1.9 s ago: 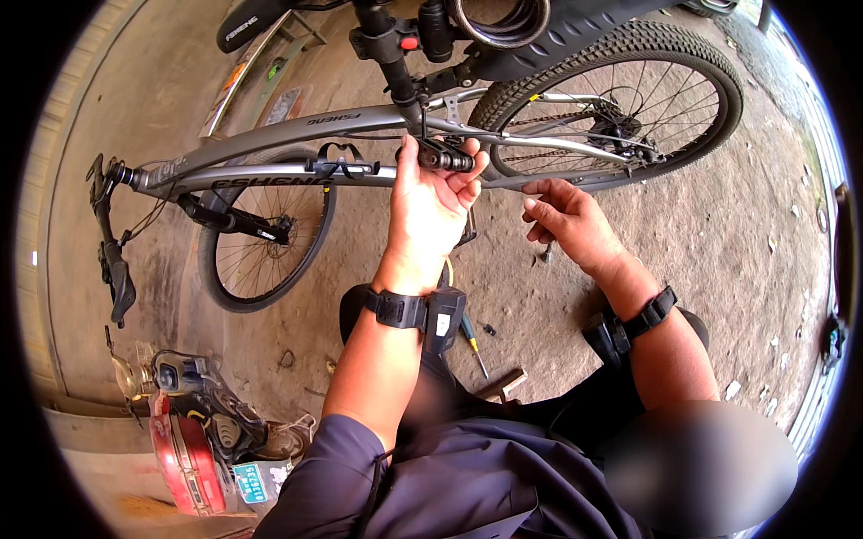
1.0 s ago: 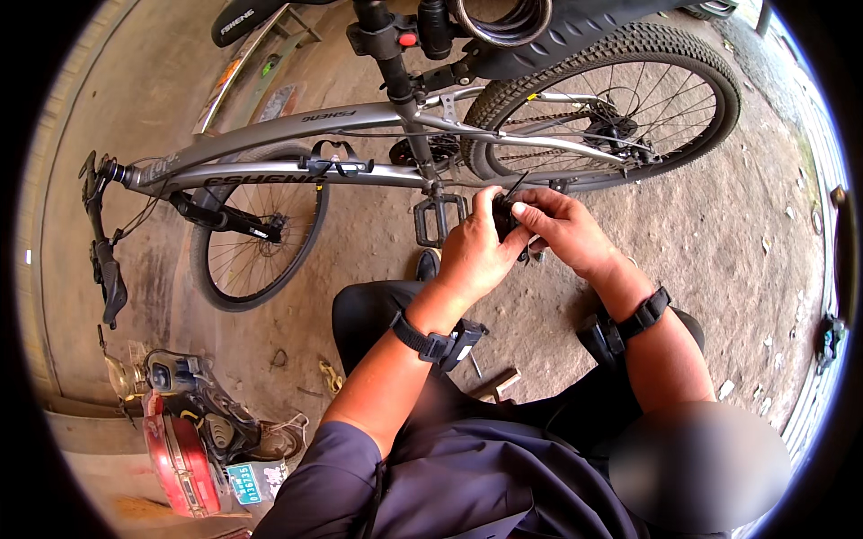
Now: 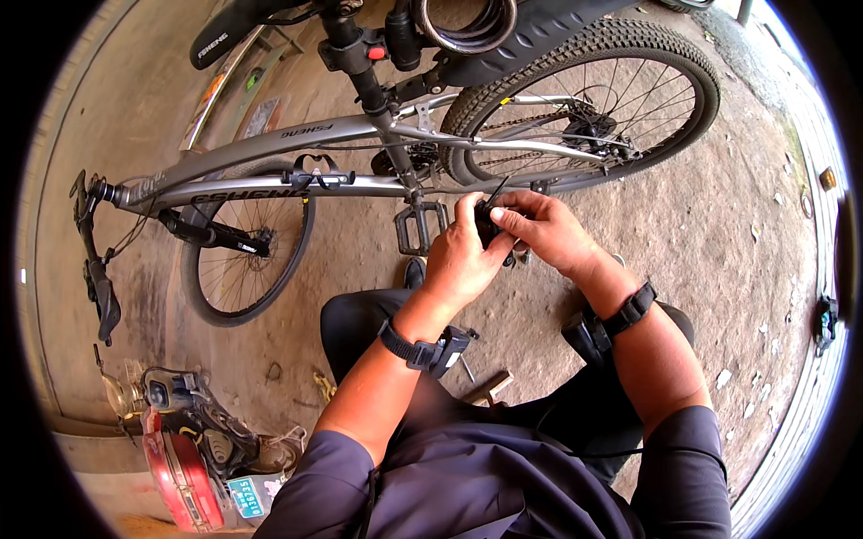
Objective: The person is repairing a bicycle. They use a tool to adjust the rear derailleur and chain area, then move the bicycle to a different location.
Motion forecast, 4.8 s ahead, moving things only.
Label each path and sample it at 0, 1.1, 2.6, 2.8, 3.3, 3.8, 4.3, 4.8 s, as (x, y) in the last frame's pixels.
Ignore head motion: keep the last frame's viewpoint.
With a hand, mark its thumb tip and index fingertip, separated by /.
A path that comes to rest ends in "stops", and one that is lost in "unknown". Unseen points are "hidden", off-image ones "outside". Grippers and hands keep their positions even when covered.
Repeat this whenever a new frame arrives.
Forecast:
black folding multi-tool: (487, 222) (546, 204) (565, 198) (562, 200) stops
left hand: (513, 232)/(478, 194) (491, 105)/(481, 99) (456, 14)/(477, 16) (464, 19)/(484, 19) (463, 12)/(477, 10) (471, 17)/(484, 20) stops
right hand: (494, 215)/(493, 210) (558, 157)/(541, 179) (580, 147)/(558, 166) (575, 150)/(554, 170) (577, 149)/(555, 167) (574, 149)/(552, 168) stops

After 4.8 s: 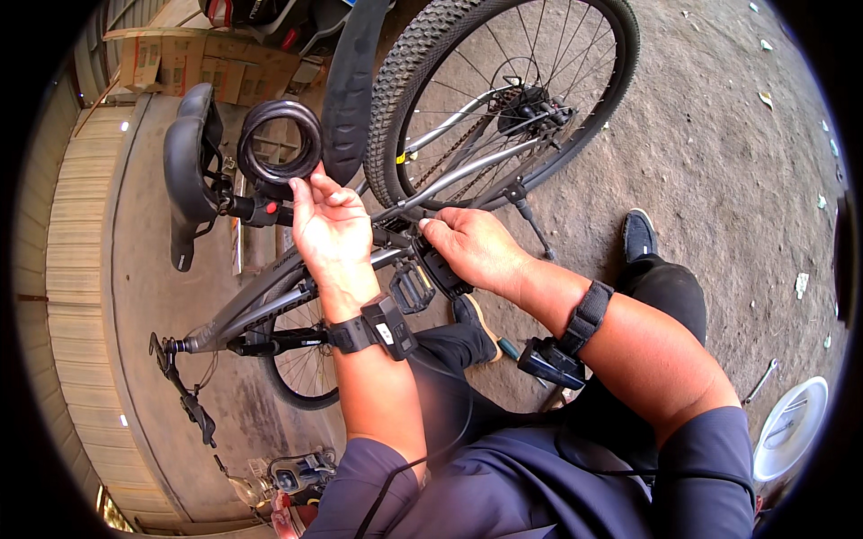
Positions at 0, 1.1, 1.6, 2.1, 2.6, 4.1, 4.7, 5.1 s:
black folding multi-tool: (442, 267) (442, 274) (441, 277) (439, 309) (421, 335) (357, 366) (358, 370) (360, 373)
left hand: (289, 183)/(303, 167) (289, 185)/(304, 169) (375, 256)/(378, 245) (446, 316)/(446, 306) (432, 345)/(423, 329) (363, 370)/(354, 364) (364, 375)/(355, 369) (367, 377)/(357, 371)
right hand: (422, 225)/(433, 237) (423, 231)/(434, 240) (418, 248)/(426, 256) (423, 299)/(427, 293) (418, 327)/(418, 306) (290, 163)/(292, 138) (380, 202)/(381, 161) (519, 318)/(512, 279)

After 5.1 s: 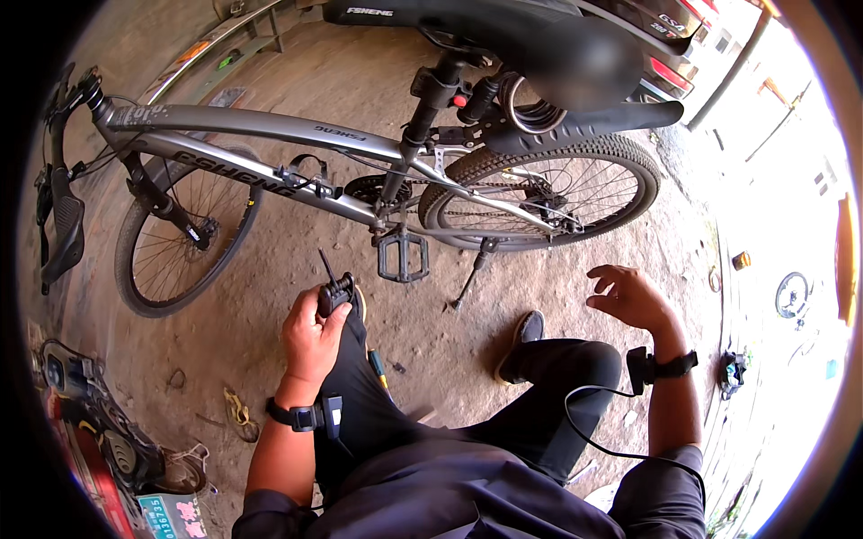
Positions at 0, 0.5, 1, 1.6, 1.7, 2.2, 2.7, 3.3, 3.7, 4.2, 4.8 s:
black folding multi-tool: (336, 295) (414, 292) (413, 294) (402, 303) (403, 305) (396, 302) (397, 302) (393, 303) stops
left hand: (348, 305)/(329, 291) (422, 309)/(407, 283) (424, 310)/(410, 296) (411, 318)/(400, 305) (413, 321)/(402, 307) (408, 317)/(394, 306) (410, 318)/(398, 305) (406, 316)/(393, 306) (408, 315)/(393, 305) (409, 316)/(395, 306) (401, 318)/(391, 305)
right hand: (593, 303)/(593, 278) (537, 244)/(531, 227) (504, 59)/(496, 67) (514, 88)/(501, 102) (506, 70)/(495, 81) (498, 63)/(495, 71) (496, 64)/(493, 72) (501, 52)/(504, 67) (496, 65)/(494, 70) (497, 54)/(502, 67) (479, 95)/(475, 102)

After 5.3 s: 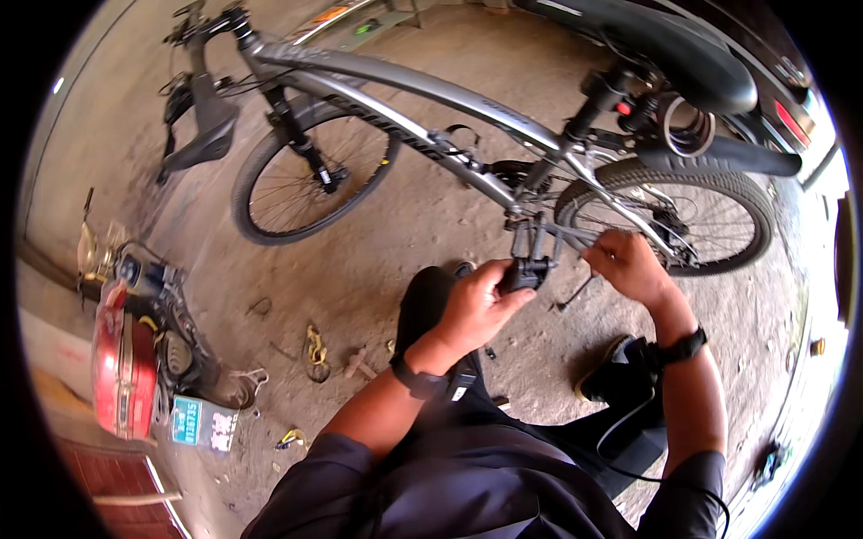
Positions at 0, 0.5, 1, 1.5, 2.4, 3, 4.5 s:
black folding multi-tool: (525, 275) (529, 316) (491, 323) (348, 300) (339, 349) (342, 339) (468, 222)
left hand: (527, 295)/(517, 270) (534, 334)/(531, 298) (504, 345)/(499, 319) (356, 308)/(360, 301) (339, 345)/(346, 347) (327, 334)/(350, 337) (479, 237)/(458, 210)
right hand: (590, 258)/(595, 252) (532, 336)/(530, 305) (490, 348)/(492, 316) (493, 336)/(497, 301) (513, 321)/(517, 288) (550, 322)/(557, 287) unknown

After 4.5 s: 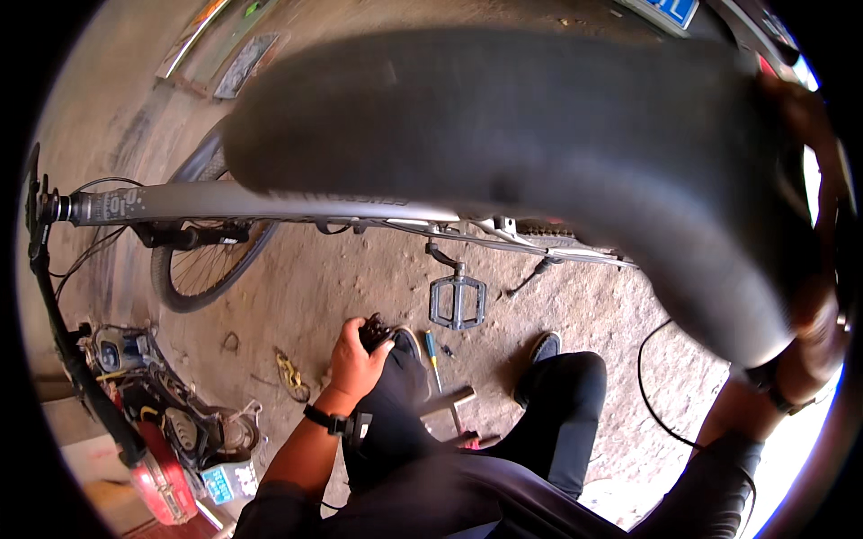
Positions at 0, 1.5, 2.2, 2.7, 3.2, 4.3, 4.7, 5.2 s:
black folding multi-tool: (375, 333) (131, 494) (142, 473) (128, 483) stops
silver mountain bike: hidden (363, 138) (427, 155) (402, 211) (335, 236) (276, 107) (265, 113) (298, 73)
left hand: (390, 344)/(362, 321) (136, 492)/(138, 500) (144, 472)/(141, 482) (133, 465)/(131, 469) unknown

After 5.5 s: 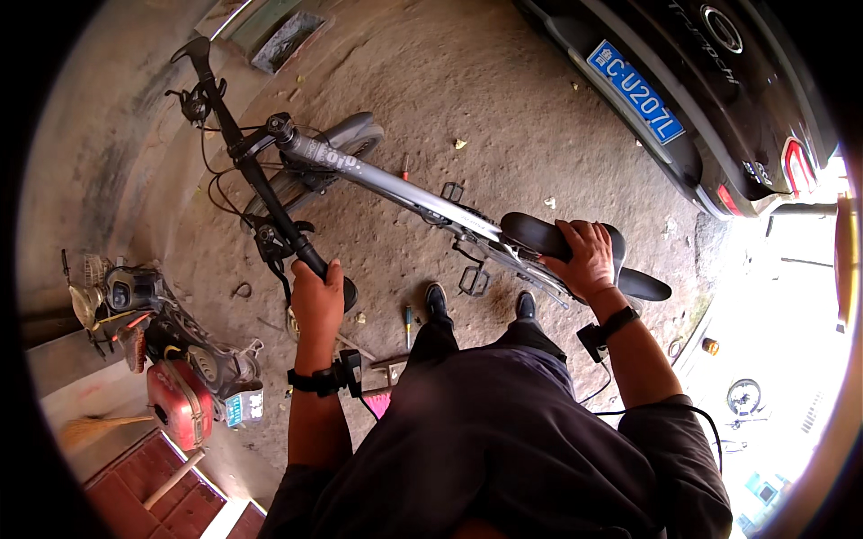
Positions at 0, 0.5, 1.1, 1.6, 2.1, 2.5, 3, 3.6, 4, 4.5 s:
silver mountain bike: (456, 218) (599, 239) (676, 298) (684, 335) (674, 339) (665, 356) (618, 383) (555, 413) (500, 437) (418, 479)
left hand: (336, 261)/(312, 267) (477, 244)/(447, 246) (578, 263)/(571, 250) (615, 301)/(617, 286) (627, 351)/(618, 344) (643, 377)/(627, 371) (585, 395)/(565, 394) (507, 427)/(486, 428) (430, 457)/(417, 460) (374, 501)/(370, 502)
right hand: (545, 261)/(559, 224) (640, 290)/(656, 262) (686, 355)/(702, 338) (688, 393)/(704, 376) (684, 416)/(701, 395) (682, 417)/(698, 395) (655, 420)/(674, 397) (614, 432)/(631, 408) (572, 448)/(584, 425) (503, 487)/(506, 469)

